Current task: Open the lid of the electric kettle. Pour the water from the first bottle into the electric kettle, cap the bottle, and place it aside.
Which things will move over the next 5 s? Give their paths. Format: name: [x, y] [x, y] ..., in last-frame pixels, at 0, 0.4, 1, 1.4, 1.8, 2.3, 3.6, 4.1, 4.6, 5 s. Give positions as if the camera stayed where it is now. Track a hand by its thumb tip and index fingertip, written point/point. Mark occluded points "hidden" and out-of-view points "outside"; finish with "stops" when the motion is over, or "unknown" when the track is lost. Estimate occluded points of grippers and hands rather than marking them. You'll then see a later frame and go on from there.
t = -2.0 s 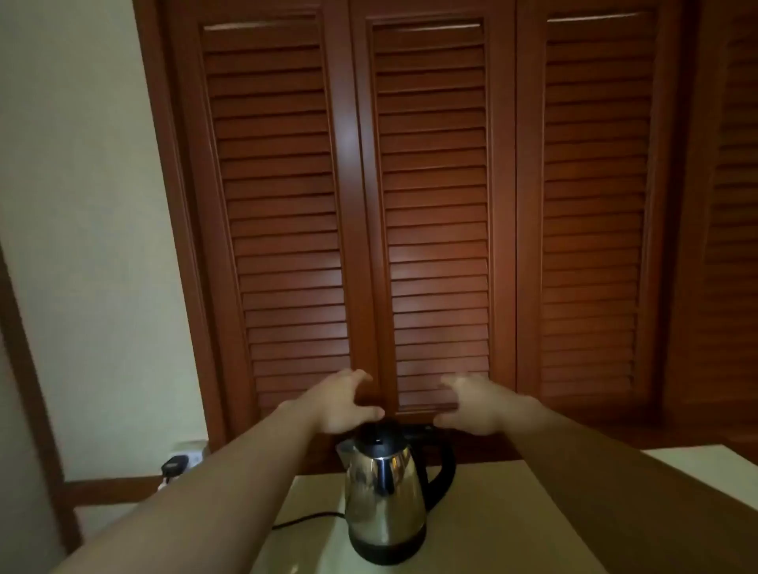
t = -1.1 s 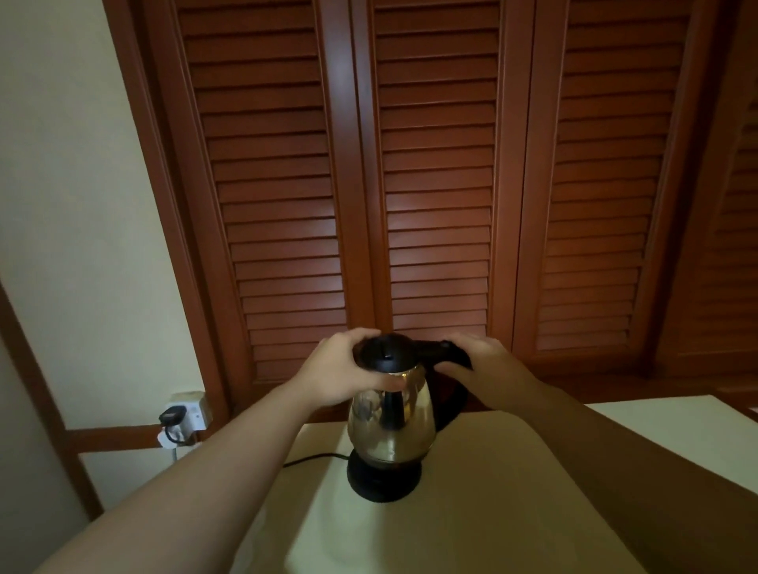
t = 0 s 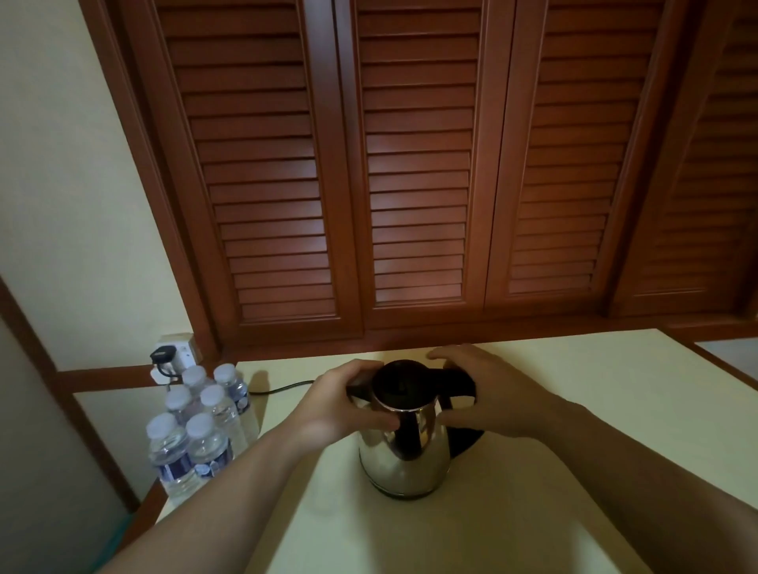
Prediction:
stainless steel electric kettle: [404, 439] [405, 440] [412, 435] [432, 411] [428, 403] stops
small plastic water bottle: [211, 454] [211, 454] [211, 454] [211, 454] [211, 454] [211, 454] [268, 459] [309, 474] [309, 473] [317, 467]
white bottle cap: [200, 426] [200, 426] [200, 426] [200, 426] [200, 426] [200, 426] hidden [289, 450] [289, 445] [294, 429]
left hand: [399, 428]/[387, 369] [392, 430]/[385, 372] [397, 423]/[387, 369] [423, 399]/[404, 349] [408, 427]/[382, 386] [346, 531]/[334, 492] [265, 506]/[239, 455] [313, 509]/[307, 466] stops
right hand: [437, 417]/[426, 355] [421, 435]/[391, 369] [456, 426]/[472, 345] [471, 410]/[492, 328] [467, 432]/[493, 390] [385, 514]/[384, 488] [226, 445]/[260, 435] [276, 463]/[285, 442] [274, 467]/[280, 436] [283, 443]/[275, 420]

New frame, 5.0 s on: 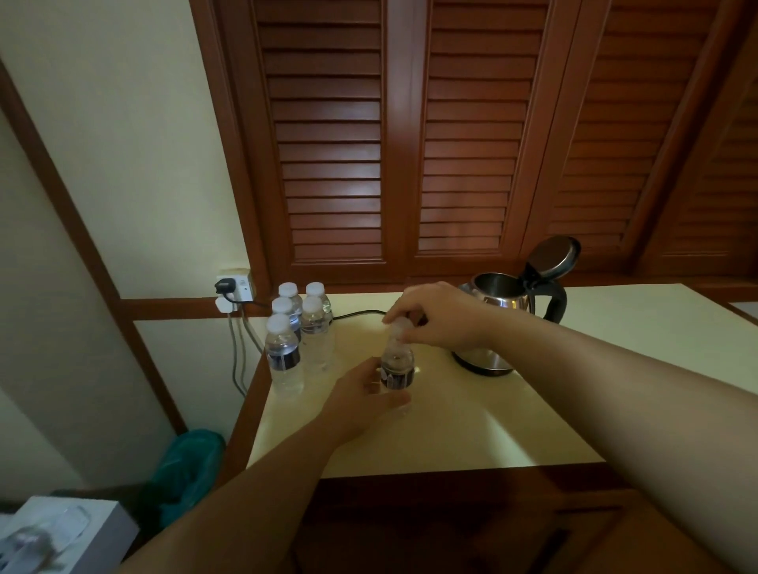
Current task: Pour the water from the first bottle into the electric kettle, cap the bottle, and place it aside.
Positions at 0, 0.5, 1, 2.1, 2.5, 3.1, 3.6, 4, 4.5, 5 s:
small plastic water bottle: [397, 372] [419, 331] [447, 279] [450, 267] [450, 264] [452, 264] [465, 264] [467, 265] [472, 257] [435, 291]
left hand: [408, 395]/[397, 367] [438, 347]/[424, 330] [464, 300]/[455, 273] [457, 281]/[458, 244] [456, 278]/[458, 242] [456, 277]/[459, 242] [465, 276]/[466, 247] [467, 274]/[475, 247] [472, 265]/[478, 232] [451, 309]/[433, 284]
right hand: [396, 334]/[383, 319] [492, 398]/[495, 393] [538, 382]/[546, 357] [542, 382]/[548, 356] [541, 383]/[549, 356] [542, 384]/[549, 356] [542, 383]/[550, 357] [549, 382]/[549, 356] [544, 382]/[549, 356] [538, 379]/[541, 362]

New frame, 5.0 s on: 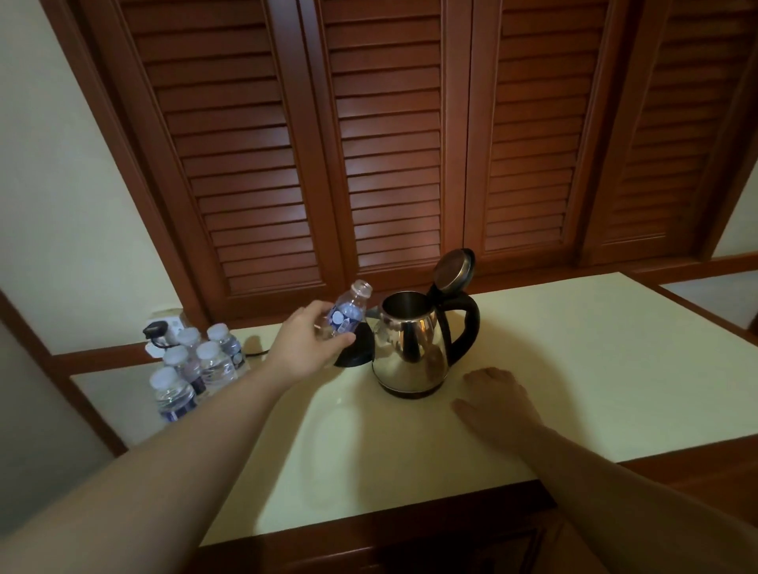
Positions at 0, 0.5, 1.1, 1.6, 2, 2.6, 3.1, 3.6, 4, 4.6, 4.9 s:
small plastic water bottle: [343, 317] [352, 374] [362, 386] [358, 389] [350, 396] [336, 395] [435, 374] [588, 340] [595, 303] [577, 285] [577, 285]
white bottle cap: hidden hidden [396, 362] [396, 371] [408, 364] [425, 354] [439, 346] [595, 310] [599, 279] [583, 258] [583, 258]
left hand: [352, 337]/[337, 311] [363, 396]/[354, 368] [368, 409]/[367, 373] [366, 411]/[366, 374] [358, 417]/[357, 382] [344, 414]/[337, 382] [414, 423]/[405, 396] [533, 393]/[520, 377] [548, 349]/[529, 326] [550, 351]/[528, 328] [531, 358]/[523, 344]
right hand: [457, 397]/[464, 376] [396, 413]/[405, 411] [397, 362]/[394, 353] [393, 372]/[403, 385] [381, 372]/[393, 391] [358, 366]/[372, 379] [421, 377]/[438, 359] [574, 334]/[596, 327] [582, 304]/[603, 293] [561, 316]/[598, 300] [551, 340]/[559, 334]

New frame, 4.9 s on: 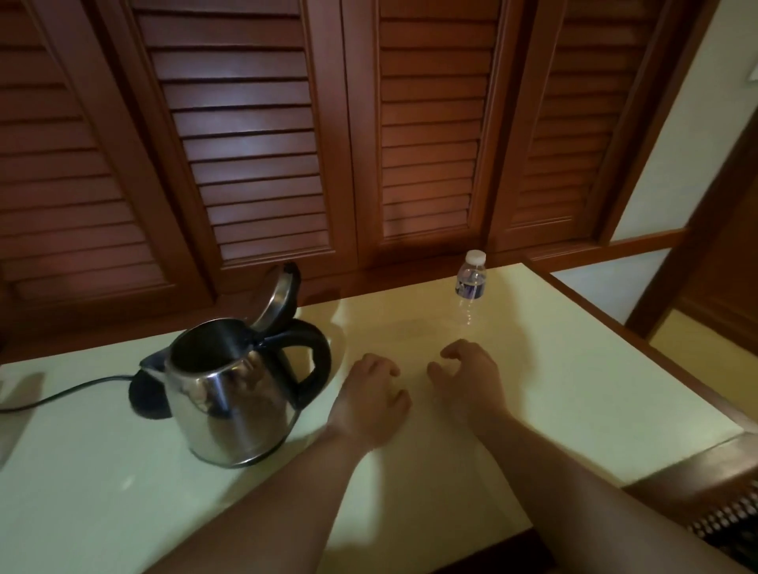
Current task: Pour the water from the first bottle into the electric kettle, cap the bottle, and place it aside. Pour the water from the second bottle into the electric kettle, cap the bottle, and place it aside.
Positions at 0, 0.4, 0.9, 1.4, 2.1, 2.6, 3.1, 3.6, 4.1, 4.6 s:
small plastic water bottle: outside outside outside outside outside [3, 539] [1, 542] [23, 531] [59, 491] [101, 361]
white bottle cap: outside outside outside outside hidden hidden outside [6, 460] hidden hidden
left hand: [405, 390]/[399, 371] [293, 512]/[299, 477] outside outside [40, 556]/[12, 522] [41, 565]/[11, 525] [36, 573]/[10, 532] outside/[17, 527] [68, 519]/[54, 480] [112, 392]/[101, 329]
right hand: [431, 364]/[442, 354] [314, 457]/[323, 446] [83, 556]/[121, 485] [62, 562]/[114, 490] outside outside outside [0, 470]/[21, 431] [164, 532]/[201, 489] [265, 492]/[304, 430]

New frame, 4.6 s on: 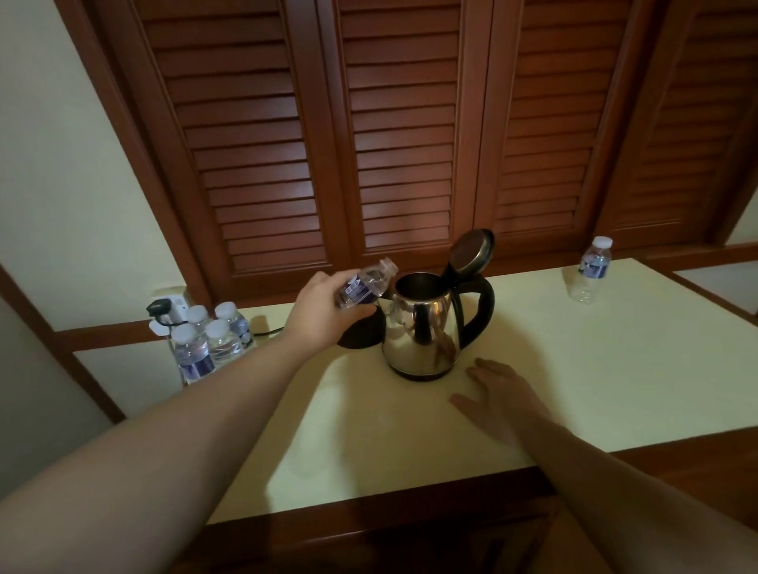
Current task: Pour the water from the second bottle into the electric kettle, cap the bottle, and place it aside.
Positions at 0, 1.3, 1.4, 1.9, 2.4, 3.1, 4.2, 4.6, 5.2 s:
small plastic water bottle: [359, 289] [375, 275] [375, 275] [379, 272] [397, 260] [329, 342] [348, 389] [369, 377] [472, 365]
white bottle cap: hidden hidden hidden hidden hidden hidden [381, 387] [405, 371] [516, 320]
left hand: [372, 306]/[362, 268] [381, 292]/[385, 251] [380, 292]/[385, 249] [378, 292]/[385, 245] [385, 269]/[403, 236] [337, 361]/[323, 338] [348, 409]/[350, 369] [369, 395]/[370, 356] [487, 388]/[477, 349]
right hand: [452, 392]/[467, 362] [454, 392]/[469, 362] [454, 392]/[468, 362] [455, 393]/[468, 364] [455, 393]/[468, 364] [377, 408]/[385, 379] [384, 362]/[387, 376] [409, 376]/[406, 360] [513, 345]/[521, 361]

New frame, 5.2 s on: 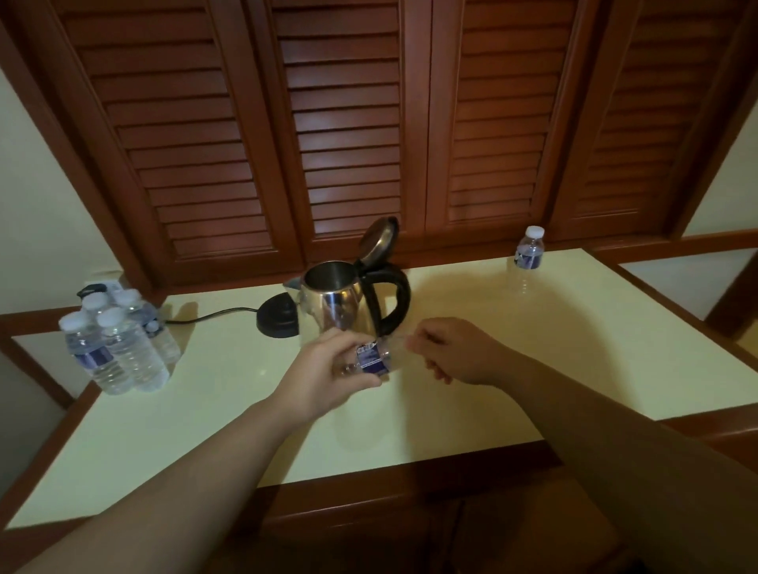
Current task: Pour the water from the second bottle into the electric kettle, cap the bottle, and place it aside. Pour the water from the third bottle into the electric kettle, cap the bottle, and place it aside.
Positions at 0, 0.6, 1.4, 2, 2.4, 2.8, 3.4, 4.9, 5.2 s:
small plastic water bottle: [371, 357] [487, 301] [500, 263] stops
small plastic water bottle: [95, 354] [95, 354] [95, 354] [95, 354] [95, 354] [95, 354] [87, 355] [168, 397] [168, 397]
white bottle cap: [408, 312] [511, 272] [509, 233] [502, 234] stops
white bottle cap: [75, 321] [75, 321] [75, 321] [75, 321] [75, 321] [75, 321] [71, 323] [143, 361] [140, 359]
left hand: [379, 381]/[375, 342] [502, 317]/[487, 298] [515, 276]/[482, 257] [430, 374]/[427, 357] [304, 411]/[303, 397] [142, 406]/[124, 398] [115, 368]/[88, 347] [195, 426]/[183, 397] [193, 424]/[186, 393]
right hand: [408, 338]/[417, 354] [537, 328]/[545, 319] [536, 318]/[544, 300] [473, 344]/[472, 331] [322, 394]/[332, 399] [227, 411]/[249, 400] [229, 409]/[248, 382] [141, 372]/[151, 358] [153, 361]/[134, 352]

